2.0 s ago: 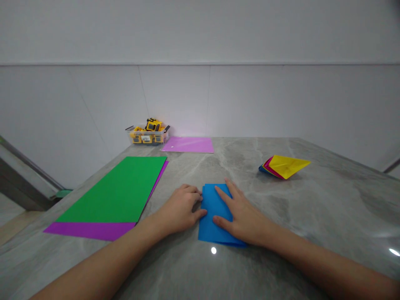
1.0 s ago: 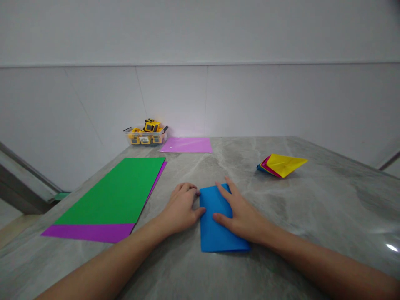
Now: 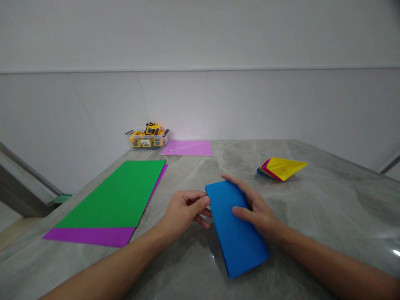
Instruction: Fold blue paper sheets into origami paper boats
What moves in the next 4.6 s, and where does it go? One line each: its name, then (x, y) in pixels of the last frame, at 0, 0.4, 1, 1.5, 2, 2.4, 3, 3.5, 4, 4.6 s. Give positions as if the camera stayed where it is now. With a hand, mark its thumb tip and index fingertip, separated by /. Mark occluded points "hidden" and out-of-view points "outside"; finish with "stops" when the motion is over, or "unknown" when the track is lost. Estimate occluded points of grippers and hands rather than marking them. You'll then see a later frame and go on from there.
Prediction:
folded blue paper sheet: (236, 226) (238, 229) (236, 227) (235, 229) (236, 233) (239, 230) (239, 232) (239, 231) (238, 231) (236, 236)
left hand: (214, 199)/(216, 207) (216, 203)/(218, 202) (211, 205)/(220, 212) (209, 206)/(220, 212) (214, 204)/(217, 215) (220, 214)/(227, 208) (219, 211)/(225, 211) (220, 211)/(224, 221) (219, 209)/(224, 221) (218, 207)/(214, 227)
right hand: (231, 207)/(225, 176) (226, 210)/(223, 181) (231, 218)/(228, 187) (230, 218)/(228, 186) (227, 215)/(225, 184) (227, 210)/(227, 180) (227, 210)/(226, 180) (226, 209)/(225, 180) (225, 210)/(224, 180) (228, 200)/(229, 182)

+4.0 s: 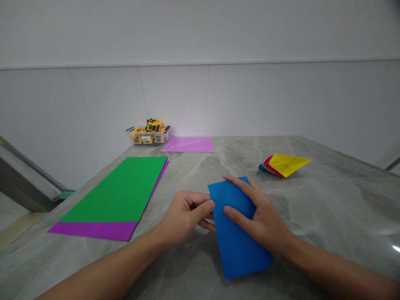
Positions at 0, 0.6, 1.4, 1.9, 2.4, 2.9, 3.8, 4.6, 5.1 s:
folded blue paper sheet: (239, 227) (237, 231) (240, 238) (239, 243) (239, 243) (240, 244) (240, 245) (240, 252) (241, 254)
left hand: (220, 204)/(225, 217) (220, 203)/(216, 222) (221, 209)/(213, 228) (219, 204)/(212, 232) (219, 205)/(212, 229) (216, 210)/(211, 236) (213, 221)/(205, 243) (218, 213)/(209, 249) (217, 213)/(204, 251)
right hand: (227, 206)/(226, 176) (229, 196)/(231, 178) (229, 199)/(227, 199) (227, 204)/(225, 203) (229, 205)/(227, 200) (230, 205)/(228, 203) (232, 205)/(235, 214) (232, 208)/(237, 220) (233, 207)/(245, 223)

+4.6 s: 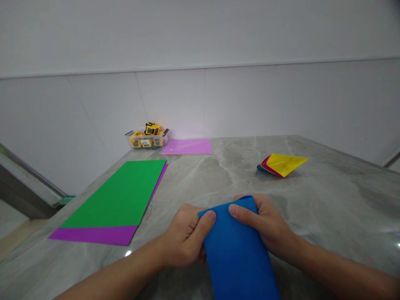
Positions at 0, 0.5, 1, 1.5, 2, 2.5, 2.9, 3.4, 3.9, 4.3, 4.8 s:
folded blue paper sheet: (238, 253) (239, 255) (238, 254) (237, 258) (234, 259) (232, 257) (237, 260) (234, 258) (230, 254) (233, 262) (233, 265)
left hand: (215, 215)/(207, 251) (215, 215)/(203, 253) (215, 216)/(201, 247) (217, 219)/(200, 249) (216, 224)/(197, 244) (214, 218)/(195, 241) (217, 225)/(201, 244) (218, 217)/(217, 224) (214, 209)/(223, 200) (217, 219)/(229, 212) (217, 224)/(232, 216)
right hand: (229, 209)/(235, 221) (230, 208)/(242, 224) (229, 209)/(243, 225) (230, 206)/(244, 230) (231, 205)/(244, 230) (235, 212)/(242, 232) (237, 212)/(250, 238) (233, 207)/(247, 232) (242, 201)/(245, 226) (249, 208)/(257, 234) (249, 217)/(264, 244)

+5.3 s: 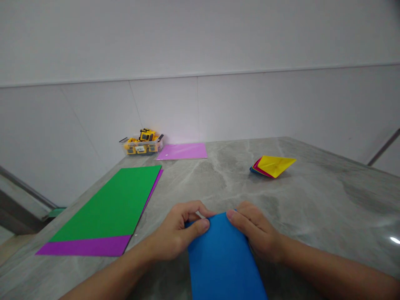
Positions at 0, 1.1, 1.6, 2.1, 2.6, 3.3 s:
folded blue paper sheet: (224, 266) (232, 283) (221, 269) (219, 261) (221, 213) (222, 210)
left hand: (212, 224)/(212, 227) (211, 216)/(200, 227) (206, 209)/(199, 223) (206, 205)/(198, 219) (205, 199)/(206, 203) (208, 206)/(210, 209)
right hand: (226, 213)/(248, 237) (209, 218)/(230, 231) (209, 218)/(228, 228) (209, 215)/(227, 227) (227, 185)/(232, 200) (223, 187)/(218, 188)

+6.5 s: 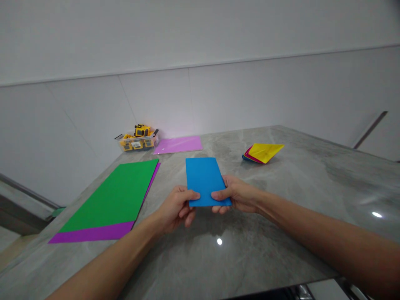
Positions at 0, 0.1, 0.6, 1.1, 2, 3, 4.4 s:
folded blue paper sheet: (206, 181) (204, 188) (199, 177) (195, 177) (196, 183) (202, 176) (206, 168)
left hand: (202, 197)/(190, 209) (205, 199)/(200, 207) (201, 194)/(196, 199) (197, 192)/(196, 195) (202, 196)/(200, 190) (208, 197)/(206, 218) (210, 201)/(196, 219)
right hand: (209, 198)/(202, 190) (207, 202)/(201, 193) (212, 199)/(210, 208) (208, 195)/(218, 204) (205, 210)/(222, 223) (199, 216)/(220, 230) (205, 188)/(219, 210)

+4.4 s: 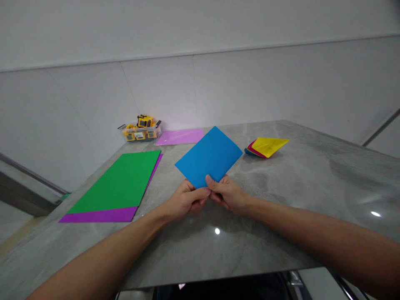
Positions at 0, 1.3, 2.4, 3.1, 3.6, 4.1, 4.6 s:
folded blue paper sheet: (208, 158) (203, 158) (200, 167) (186, 169) (185, 206) (163, 176) (194, 172)
left hand: (211, 190)/(196, 206) (201, 176)/(201, 177) (197, 169)/(190, 195) (200, 180)/(194, 203) (204, 202)/(198, 208) (186, 179)/(183, 186) (203, 190)/(193, 202)
right hand: (206, 177)/(220, 199) (216, 164)/(232, 179) (204, 181)/(213, 198) (203, 183)/(218, 204) (205, 203)/(213, 209) (220, 179)/(232, 190) (205, 195)/(202, 195)

